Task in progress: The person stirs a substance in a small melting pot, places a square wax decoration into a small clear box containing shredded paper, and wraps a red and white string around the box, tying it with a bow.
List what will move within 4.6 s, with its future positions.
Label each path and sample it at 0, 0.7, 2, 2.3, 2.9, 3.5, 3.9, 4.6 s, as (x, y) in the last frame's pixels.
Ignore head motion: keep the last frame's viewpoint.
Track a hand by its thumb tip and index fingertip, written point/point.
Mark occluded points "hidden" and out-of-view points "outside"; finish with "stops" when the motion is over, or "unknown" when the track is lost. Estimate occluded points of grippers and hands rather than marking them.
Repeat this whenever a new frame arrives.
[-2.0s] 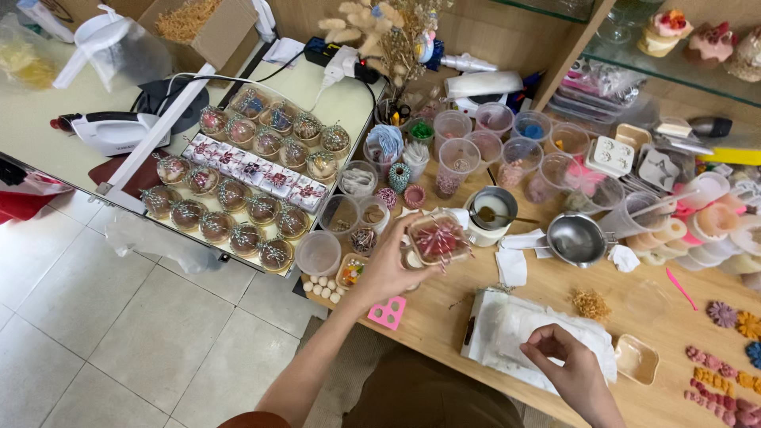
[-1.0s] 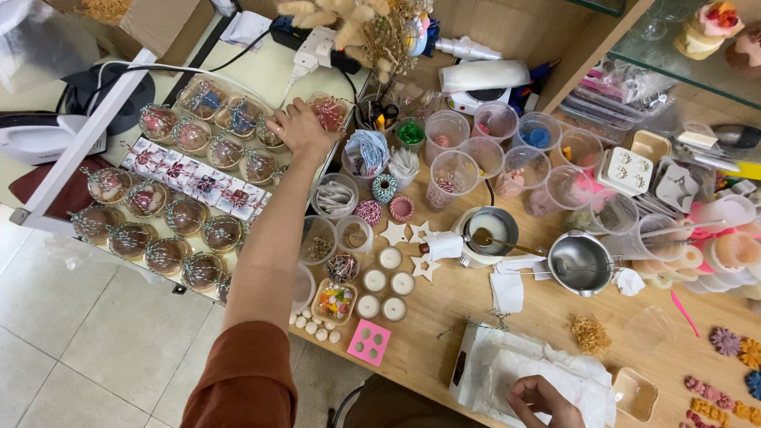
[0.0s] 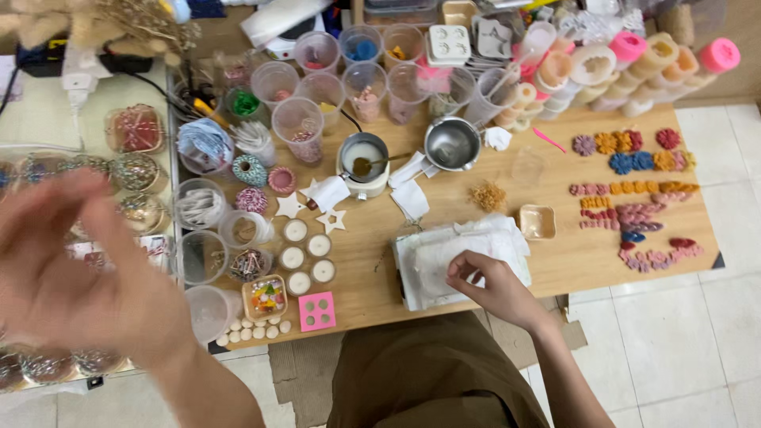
small metal spoon: (376, 163) (376, 163) (376, 163) (376, 163) (358, 162) stops
white paper tissue: (410, 200) (401, 195) (396, 157) (401, 161) (377, 147) (363, 143) stops
left hand: (189, 204)/(151, 189) (320, 305)/(282, 280) (336, 196)/(321, 178) (333, 193)/(321, 182) (334, 192)/(323, 184) (338, 192)/(332, 186) stops
right hand: (449, 279)/(452, 276) (413, 199)/(404, 186) (401, 158)/(396, 146) (404, 159)/(402, 148) (378, 143)/(380, 135) (362, 140)/(361, 133) (375, 134)/(376, 128) (365, 137)/(368, 136)

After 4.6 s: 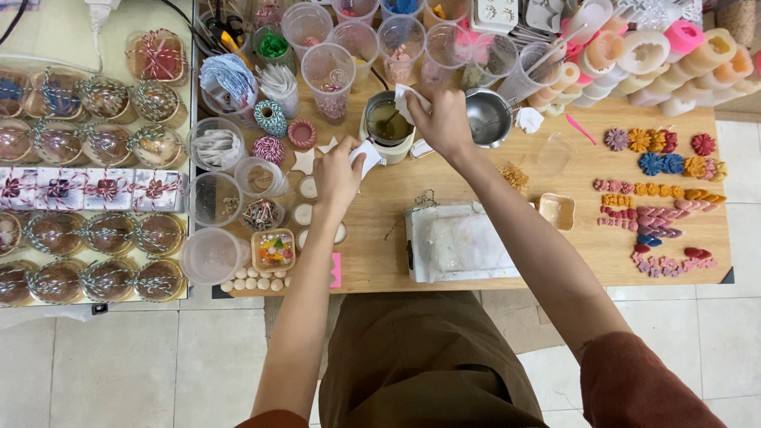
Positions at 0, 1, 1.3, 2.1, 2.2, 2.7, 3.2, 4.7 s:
small metal spoon: (391, 120) (396, 115) (399, 111) (400, 103) (399, 104) (395, 108) (391, 115) (399, 122)
left hand: (363, 154)/(357, 146) (366, 156)/(360, 149) (366, 157)/(360, 150) (372, 163)/(364, 157) (376, 164)/(367, 158) (385, 164)/(375, 158) (389, 159)/(378, 161) (414, 154)/(406, 161)
right hand: (407, 96)/(408, 96) (419, 91)/(420, 87) (418, 97)/(419, 92) (421, 97)/(417, 93) (423, 96)/(413, 93) (419, 98)/(413, 95) (414, 100)/(405, 96) (413, 106)/(418, 89)

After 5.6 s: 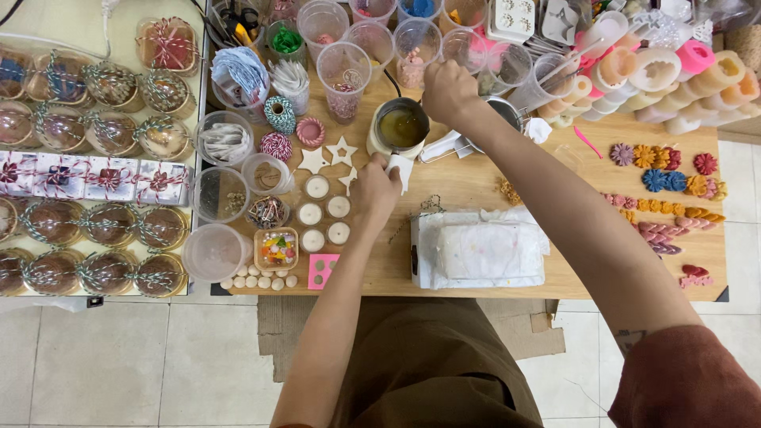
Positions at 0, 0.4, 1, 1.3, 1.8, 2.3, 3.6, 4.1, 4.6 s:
small metal spoon: (417, 107) (420, 115) (412, 108) (413, 110) (416, 114) (404, 108) (394, 115) hidden hidden
left hand: (396, 169)/(385, 168) (393, 169)/(384, 167) (391, 169)/(384, 166) (391, 169)/(384, 164) (391, 168)/(383, 164) (381, 163)/(372, 158) (358, 140)/(359, 133) (354, 135)/(357, 128) (353, 134)/(355, 128)
right hand: (429, 93)/(438, 76) (432, 87)/(440, 72) (425, 90)/(433, 76) (420, 92)/(425, 90) (426, 104)/(429, 100) (424, 98)/(417, 86) (418, 107)/(413, 102) (411, 111)/(406, 105) (417, 116)/(411, 110)

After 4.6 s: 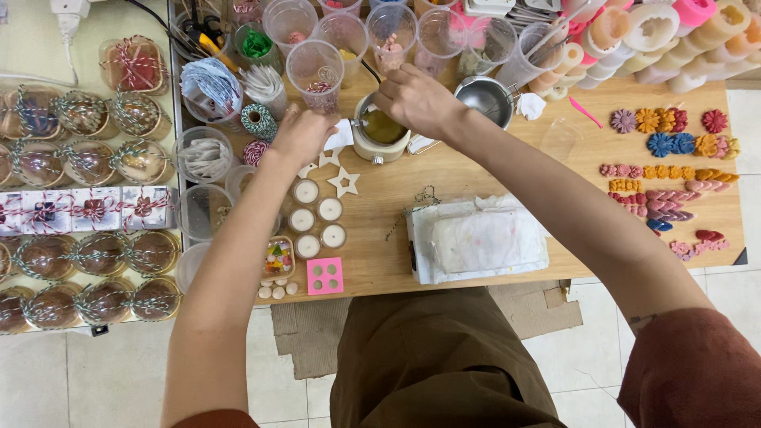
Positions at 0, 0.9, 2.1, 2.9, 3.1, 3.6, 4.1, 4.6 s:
small metal spoon: hidden hidden (366, 104) (371, 108) (372, 109) (375, 112) (378, 119) (385, 99)
white paper tissue: hidden hidden (368, 97) (376, 111) (380, 119) (376, 108) (386, 130) (390, 94)
left hand: (335, 130)/(337, 123) (329, 126)/(333, 117) (321, 122)/(330, 108) (324, 123)/(330, 109) (327, 121)/(331, 108) (323, 122)/(331, 109) (323, 126)/(330, 113) (327, 131)/(329, 118)
right hand: (395, 104)/(387, 99) (392, 109)/(381, 105) (390, 97)/(378, 92) (400, 105)/(385, 101) (401, 106)/(386, 103) (400, 102)/(385, 98) (412, 117)/(396, 117) (413, 90)/(395, 82)

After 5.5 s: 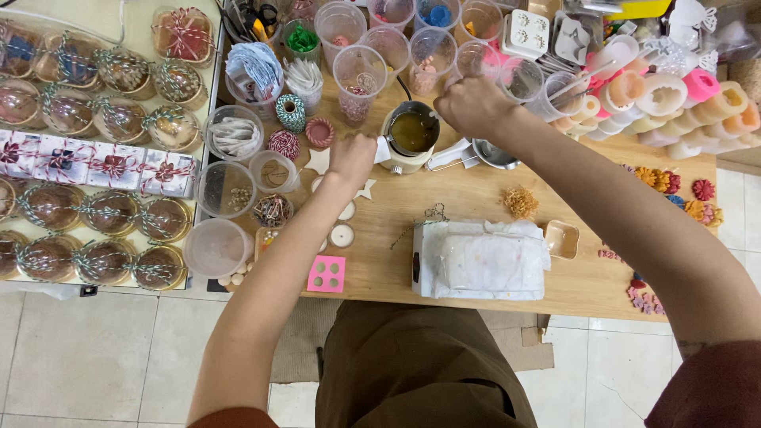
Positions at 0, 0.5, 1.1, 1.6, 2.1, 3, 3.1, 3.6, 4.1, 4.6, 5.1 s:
small metal spoon: (428, 120) (433, 110) (431, 111) (433, 125) (437, 120) (435, 123) (434, 123) (433, 124) (411, 109) (404, 118) (403, 119)
white paper tissue: (434, 114) hidden hidden hidden hidden hidden hidden hidden (415, 103) (405, 112) hidden
left hand: (362, 151)/(367, 147) (393, 165)/(384, 167) (428, 176)/(418, 181) (448, 165)/(437, 174) (457, 154)/(449, 165) (465, 142)/(458, 152) (465, 142)/(459, 153) (464, 142)/(458, 153) (423, 173)/(416, 179) (397, 165)/(387, 167) (386, 158)/(376, 156)
right hand: (450, 107)/(454, 105) (450, 104)/(459, 100) (454, 109)/(459, 104) (447, 114)/(456, 87) (450, 105)/(458, 88) (438, 110)/(441, 91) (437, 112)/(443, 91) (442, 115)/(451, 90) (423, 100)/(433, 90) (422, 101)/(421, 100) (415, 111)/(413, 107)

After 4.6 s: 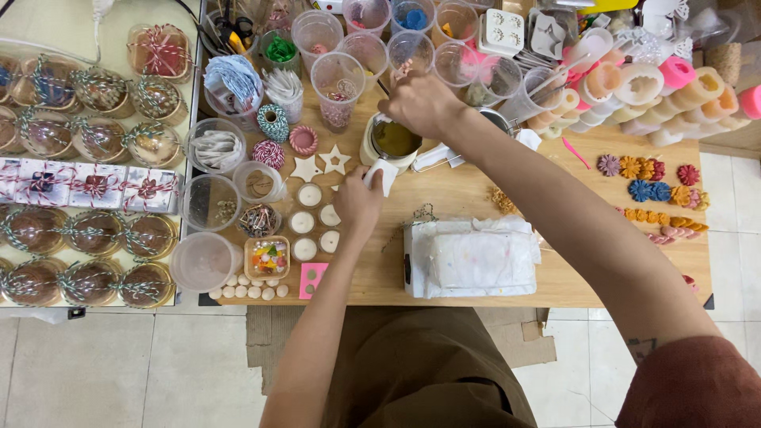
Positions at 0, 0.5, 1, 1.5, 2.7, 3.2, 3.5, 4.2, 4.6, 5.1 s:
small metal spoon: (383, 124) (382, 125) (381, 126) hidden hidden (395, 143) (394, 142) (392, 141) (395, 127) (407, 114)
white paper tissue: (384, 118) hidden hidden hidden (387, 143) (398, 139) (395, 147) (393, 138) (400, 123) (415, 112)
left hand: (379, 171)/(370, 173) (368, 164)/(358, 163) (356, 153)/(353, 148) (354, 146)/(350, 138) stops
right hand: (400, 107)/(399, 106) (393, 117)/(391, 113) (401, 113)/(392, 107) (403, 113)/(399, 109) (405, 136)/(399, 132) (414, 132)/(402, 125) (414, 136)/(404, 131) (413, 130)/(406, 125) (415, 124)/(406, 117) (417, 107)/(426, 107)

